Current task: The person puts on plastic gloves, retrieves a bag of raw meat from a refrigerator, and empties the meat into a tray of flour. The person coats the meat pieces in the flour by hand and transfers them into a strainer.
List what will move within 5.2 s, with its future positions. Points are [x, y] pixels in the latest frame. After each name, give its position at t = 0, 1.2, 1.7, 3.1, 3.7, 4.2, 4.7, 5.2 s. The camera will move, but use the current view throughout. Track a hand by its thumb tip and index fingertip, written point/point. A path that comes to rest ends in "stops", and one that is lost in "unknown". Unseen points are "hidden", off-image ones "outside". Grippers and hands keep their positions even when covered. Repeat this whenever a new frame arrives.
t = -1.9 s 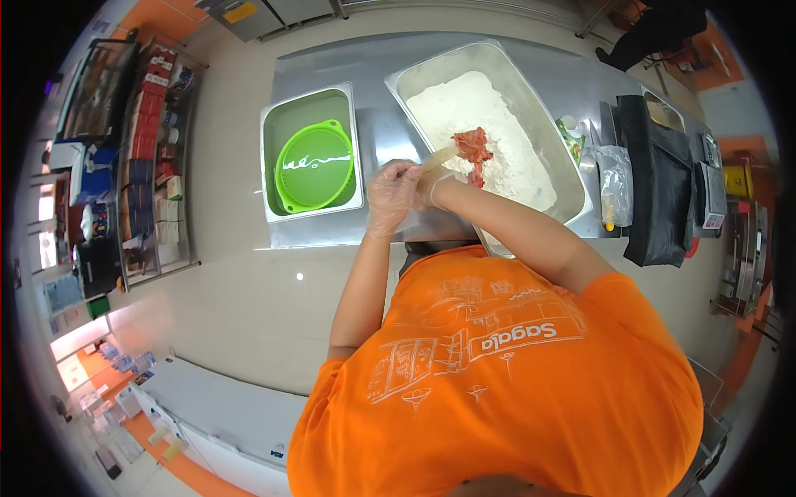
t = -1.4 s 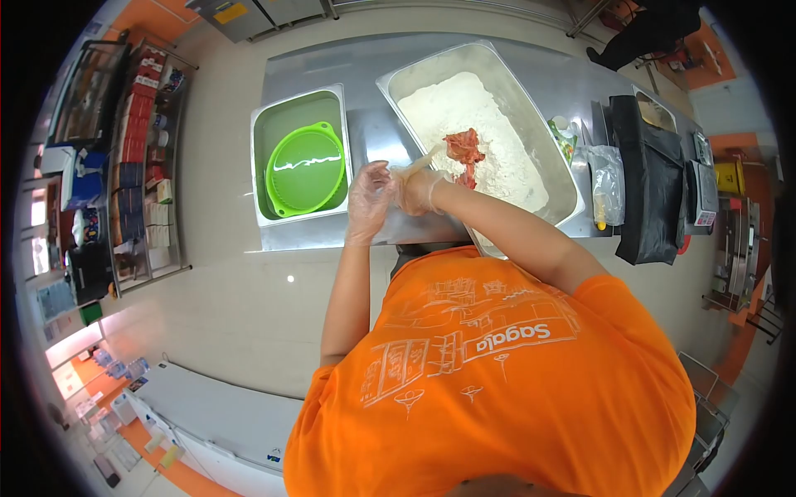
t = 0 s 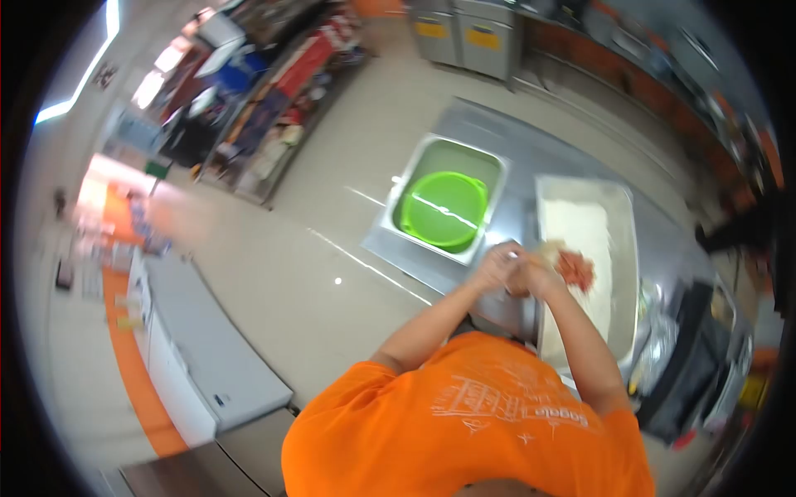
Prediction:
left hand: [523, 260]/[523, 259] [510, 261]/[510, 260] [517, 262]/[516, 261] [517, 255]/[516, 254] [513, 269]/[513, 268] stops
right hand: [518, 281]/[517, 281] [513, 281]/[511, 273] [508, 277]/[515, 278] [593, 282]/[590, 274] [506, 283]/[512, 285] [504, 285]/[509, 283] [516, 300]/[514, 286] [533, 289]/[533, 285]

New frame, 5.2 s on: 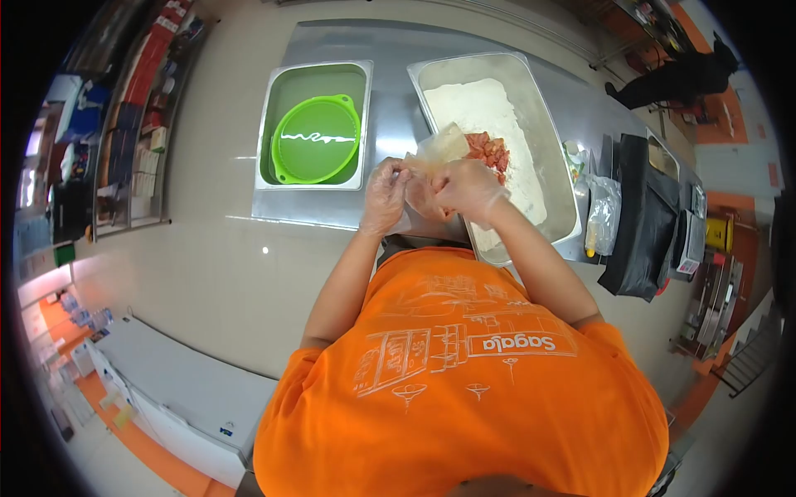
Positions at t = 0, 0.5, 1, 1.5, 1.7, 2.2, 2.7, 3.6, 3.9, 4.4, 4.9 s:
clear plastic meat bag: [429, 180] [427, 163] [429, 169] [422, 178] [424, 181] [421, 182] [449, 153] [458, 123] [443, 111] [481, 124] [449, 155]
left hand: [407, 173]/[407, 173] [401, 157]/[399, 156] [411, 162]/[409, 160] [405, 179]/[405, 176] [409, 183]/[409, 181] [399, 174]/[398, 172] [418, 182]/[415, 160] [401, 140]/[402, 129] [387, 137]/[389, 129] [414, 129]/[417, 124] [411, 144]/[413, 134]
right hand: [440, 191]/[440, 187] [495, 166]/[491, 163] [428, 176]/[423, 173] [412, 197]/[412, 184] [407, 193]/[409, 186] [412, 190]/[414, 183] [425, 167]/[419, 167] [534, 128]/[528, 124] [536, 159]/[533, 160] [542, 139]/[528, 131] [453, 148]/[441, 147]

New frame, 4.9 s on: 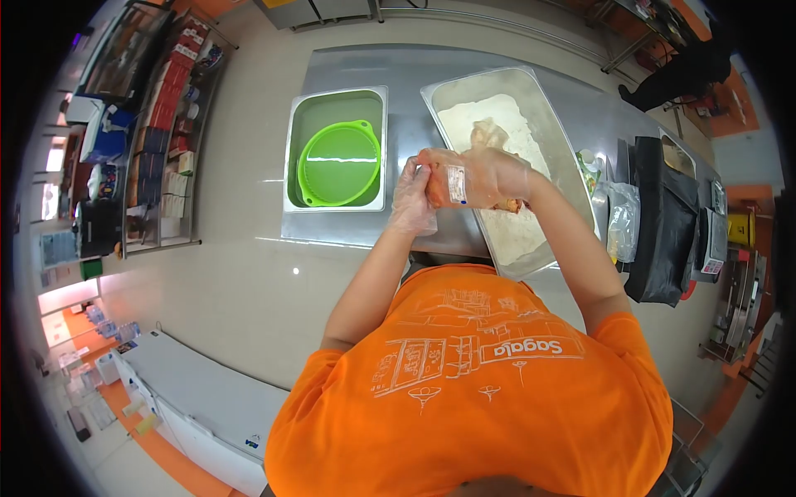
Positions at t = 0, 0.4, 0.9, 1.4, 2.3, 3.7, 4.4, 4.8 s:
clear plastic meat bag: [465, 174] [463, 168] [480, 159] [467, 124] [632, 225] [626, 221] stops
raw meat pieces: [505, 201] [505, 201] [505, 201] [511, 184] [556, 196] [507, 207] [499, 204] [505, 189]
left hand: [427, 166]/[429, 155] [429, 163]/[432, 158] [434, 161]/[435, 153] [408, 140]/[416, 126] [549, 208]/[547, 188] [501, 163]/[486, 151] [489, 192]/[487, 174] [496, 184]/[483, 172]
right hand: [467, 166]/[456, 166] [444, 185]/[436, 172] [491, 169]/[490, 165] [547, 181]/[543, 179] [649, 236]/[653, 237] [511, 160]/[516, 160] [494, 176]/[491, 176] [486, 114]/[502, 111]

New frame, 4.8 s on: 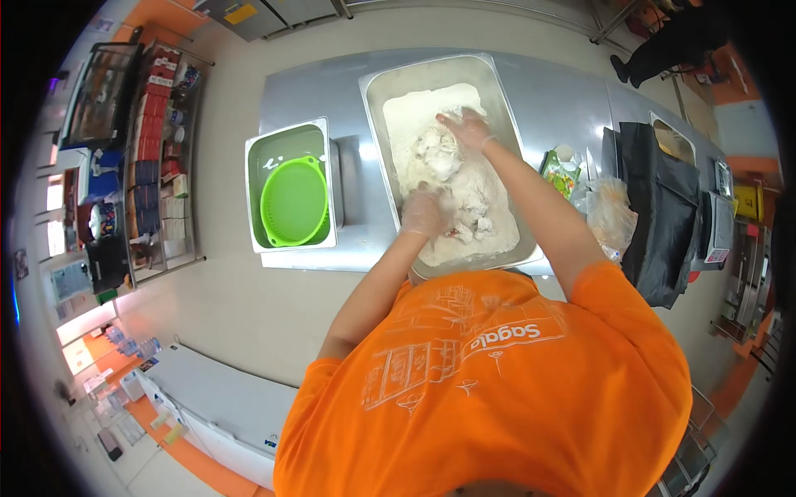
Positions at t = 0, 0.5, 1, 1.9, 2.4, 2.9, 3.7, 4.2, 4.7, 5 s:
raw meat pieces: [458, 211] [456, 222] [455, 231] [468, 200] [451, 212] [458, 229] [462, 218] [459, 230] [455, 230] [456, 214]
left hand: [449, 205]/[436, 191] [441, 149]/[423, 148] [450, 200]/[430, 203] [442, 213]/[447, 199] [440, 162]/[420, 159] [462, 202]/[446, 209] [455, 210]/[433, 197] [447, 201]/[426, 197] [447, 203]/[422, 211] [445, 195]/[430, 188]
right hand: [435, 127]/[459, 117] [440, 199]/[443, 195] [471, 209]/[485, 216] [471, 150]/[485, 146] [450, 182]/[458, 180] [471, 210]/[465, 218] [466, 166]/[477, 157] [470, 203]/[485, 200] [459, 203]/[450, 214] [465, 198]/[475, 203]

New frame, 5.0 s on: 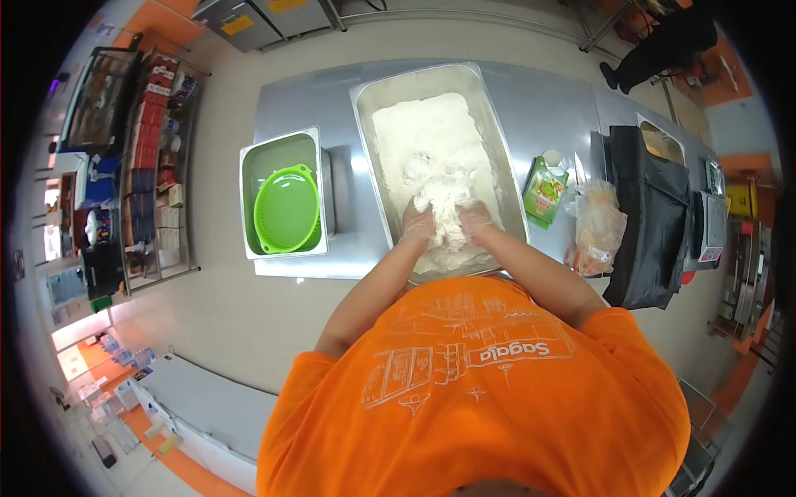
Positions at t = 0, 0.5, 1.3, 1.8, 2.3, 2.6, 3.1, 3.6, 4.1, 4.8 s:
raw meat pieces: [445, 221] [442, 186] [462, 218] [448, 225] [446, 209] [443, 211] [448, 228] [442, 231] [449, 218] [450, 227]
left hand: [434, 202]/[420, 195] [437, 218]/[421, 203] [454, 205]/[442, 201] [437, 204]/[426, 208] [437, 210]/[416, 193] [443, 197]/[421, 189] [432, 211]/[425, 203] [440, 199]/[425, 200] [438, 202]/[416, 206] [447, 205]/[431, 197]
right hand: [454, 205]/[465, 210] [433, 153]/[437, 136] [473, 205]/[479, 199] [452, 205]/[443, 211] [456, 189]/[474, 181] [450, 190]/[451, 177] [471, 217]/[471, 219] [448, 216]/[456, 208] [462, 160]/[476, 164] [470, 202]/[477, 217]

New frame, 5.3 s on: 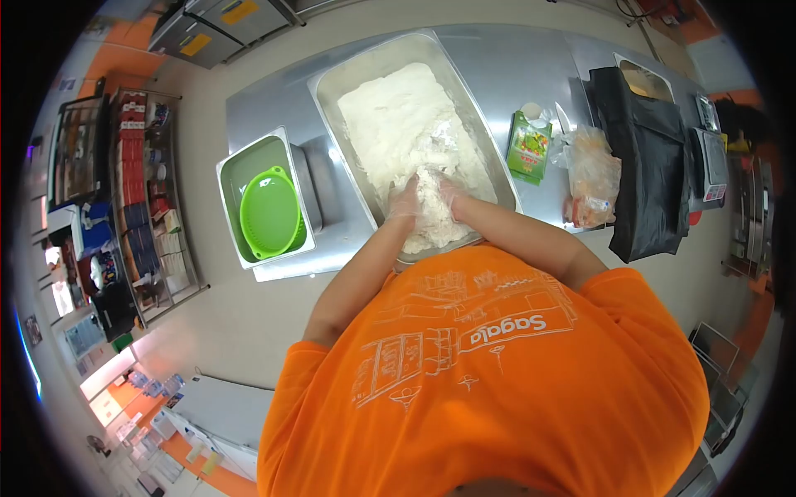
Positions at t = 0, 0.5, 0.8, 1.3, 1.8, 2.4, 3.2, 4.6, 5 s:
raw meat pieces: [430, 205] [436, 186] [433, 193] [444, 193] [440, 201] [439, 175] [438, 184] [437, 177] [444, 180]
left hand: [420, 185]/[408, 176] [423, 186]/[396, 169] [416, 185]/[396, 177] [428, 177]/[416, 168] [423, 171]/[421, 176] [411, 174]/[397, 157] [429, 172]/[413, 177] [427, 186]/[413, 183] [423, 157]/[405, 157]
right hand: [427, 170]/[416, 181] [439, 154]/[458, 144] [438, 137]/[441, 128] [460, 177]/[466, 175] [435, 172]/[417, 185] [450, 154]/[461, 138] [449, 169]/[456, 158] [433, 144]/[423, 130] [452, 154]/[451, 147]

